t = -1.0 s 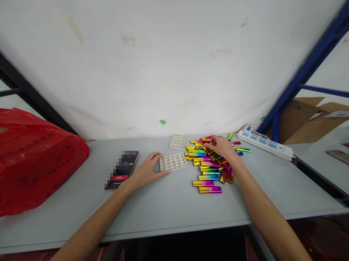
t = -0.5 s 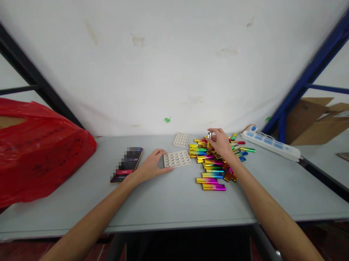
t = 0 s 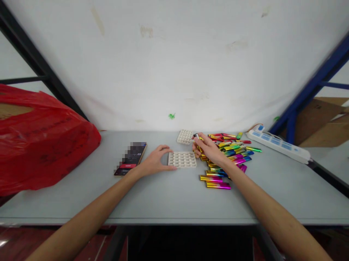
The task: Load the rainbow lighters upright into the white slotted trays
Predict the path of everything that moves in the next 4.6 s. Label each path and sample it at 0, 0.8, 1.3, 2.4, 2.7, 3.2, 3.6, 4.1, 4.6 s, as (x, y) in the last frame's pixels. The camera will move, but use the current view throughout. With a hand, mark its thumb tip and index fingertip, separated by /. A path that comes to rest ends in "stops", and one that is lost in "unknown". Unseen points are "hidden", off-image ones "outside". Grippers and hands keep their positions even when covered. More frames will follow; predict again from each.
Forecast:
white slotted tray: (182, 159) (187, 156) stops
gold metallic lighter: (196, 143) (198, 146) (199, 145) (179, 149) stops
gold metallic lighter: hidden hidden hidden hidden hidden (209, 140) (208, 132) (196, 143) (196, 146)
left hand: (177, 169)/(174, 154) (183, 165)/(180, 152) (183, 165)/(180, 149) (180, 167)/(181, 152) (183, 167)/(180, 153) stops
right hand: (193, 138)/(193, 141) (190, 141)/(198, 150) (190, 142)/(199, 151) (175, 149)/(180, 148) (186, 142)/(186, 139) (211, 143)/(208, 142) (208, 134)/(208, 133) (191, 136)/(193, 145) (186, 141)/(198, 151)

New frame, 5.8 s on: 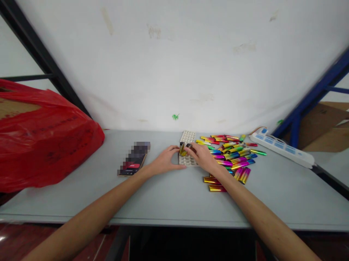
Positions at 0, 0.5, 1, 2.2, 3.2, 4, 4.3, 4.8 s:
green-gold lighter: hidden hidden (207, 142) (203, 142) (195, 147) (183, 153) stops
right hand: (183, 149)/(188, 153) (179, 152)/(184, 151) (205, 143)/(205, 144) (197, 136)/(197, 142) (188, 144)/(191, 151) (180, 154)/(184, 155) (187, 147)/(189, 151) (208, 147)/(206, 146)

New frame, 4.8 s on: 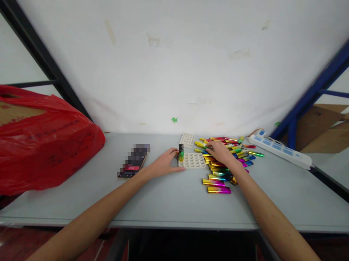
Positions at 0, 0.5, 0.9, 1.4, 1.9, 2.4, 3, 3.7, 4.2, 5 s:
green-gold lighter: (204, 146) (204, 139) (204, 145) (200, 147) (198, 148) (187, 156) (182, 157) stops
silver-gold lighter: hidden hidden hidden hidden hidden hidden hidden (204, 147) (202, 140) (199, 146)
right hand: (207, 149)/(206, 148) (206, 136)/(205, 142) (202, 136)/(206, 144) (197, 135)/(201, 152) (197, 136)/(195, 152) (181, 152)/(189, 158) (189, 147)/(192, 152) (205, 148)/(206, 149) (202, 139)/(203, 139) (195, 139)/(196, 147)

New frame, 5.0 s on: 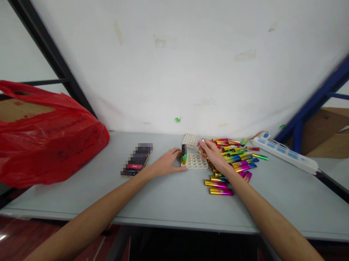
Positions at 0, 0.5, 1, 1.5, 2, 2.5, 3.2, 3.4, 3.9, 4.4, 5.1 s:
silver-gold lighter: (203, 146) (205, 148) (201, 147) (187, 159) (184, 161) stops
blue-gold lighter: hidden hidden hidden hidden hidden (206, 152) (207, 145) (205, 147) (205, 148) (204, 148) (198, 148)
right hand: (198, 139)/(198, 148) (197, 145)/(205, 154) (194, 144)/(200, 152) (183, 157)/(192, 163) (184, 157)/(190, 160) (208, 152)/(207, 153) (207, 137)/(207, 142) (201, 142)/(202, 146) (195, 144)/(205, 154) (195, 143)/(202, 153) (193, 147)/(197, 153)

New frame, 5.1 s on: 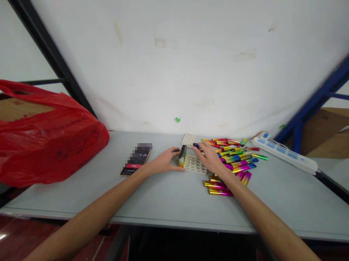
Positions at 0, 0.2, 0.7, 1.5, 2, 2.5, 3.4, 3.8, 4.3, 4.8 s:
blue-gold lighter: (198, 148) (193, 152) (189, 152) stops
red-gold lighter: hidden hidden hidden (211, 145) (212, 143) (206, 146) (203, 148) (196, 153) (189, 154) (188, 154)
left hand: (185, 171)/(185, 155) (185, 172)/(185, 155) (186, 171)/(185, 155) (186, 172)/(185, 155) (186, 172)/(185, 155) (186, 172)/(185, 154) (186, 171)/(186, 153) (186, 171)/(186, 153) (186, 171)/(186, 153) (182, 171)/(172, 148)
right hand: (193, 146)/(196, 153) (190, 149)/(195, 155) (187, 153)/(190, 155) (214, 147)/(213, 147) (212, 144)/(210, 142) (202, 139)/(201, 144) (195, 145)/(202, 153) (193, 148)/(198, 155) (188, 154)/(192, 156) (201, 142)/(202, 151)

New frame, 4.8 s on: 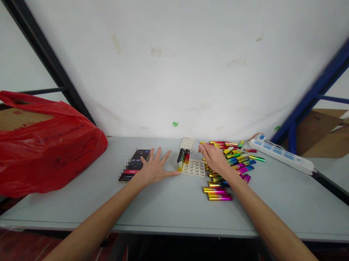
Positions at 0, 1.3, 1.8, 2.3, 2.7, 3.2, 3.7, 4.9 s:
pink-red and gold lighter: (207, 144) (207, 144) (209, 143) (207, 144) (205, 148) (201, 150) (201, 154) (187, 161)
left hand: (180, 175)/(171, 152) (185, 175)/(181, 156) (185, 174)/(184, 156) (186, 175)/(184, 158) stops
right hand: (199, 146)/(200, 155) (212, 147)/(211, 146) (211, 144)/(209, 141) (209, 140)/(208, 135) (201, 143)/(199, 142) (194, 145)/(197, 153) (192, 150)/(200, 158) (185, 160)/(189, 163)

